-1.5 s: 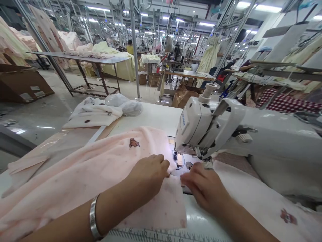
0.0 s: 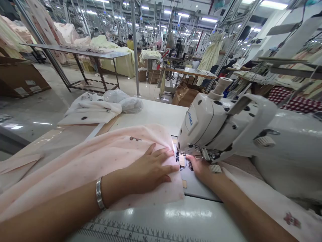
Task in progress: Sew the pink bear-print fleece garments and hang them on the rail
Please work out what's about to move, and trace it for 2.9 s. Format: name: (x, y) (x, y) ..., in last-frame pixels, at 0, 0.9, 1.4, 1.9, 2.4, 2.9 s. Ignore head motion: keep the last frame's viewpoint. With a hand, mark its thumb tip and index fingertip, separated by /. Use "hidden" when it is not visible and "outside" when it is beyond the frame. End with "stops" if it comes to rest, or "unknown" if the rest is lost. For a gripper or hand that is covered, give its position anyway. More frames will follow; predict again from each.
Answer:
pink bear-print fleece garment: (101, 165) (95, 168) (107, 161) (116, 192) (126, 227) (130, 224)
left hand: (171, 177)/(179, 169) (177, 183)/(181, 172) (177, 177)/(181, 169) unknown
right hand: (190, 158)/(187, 161) (192, 158)/(188, 159) (194, 160)/(189, 161) (185, 173)/(193, 174) (194, 166)/(195, 171) (179, 201)/(179, 172)

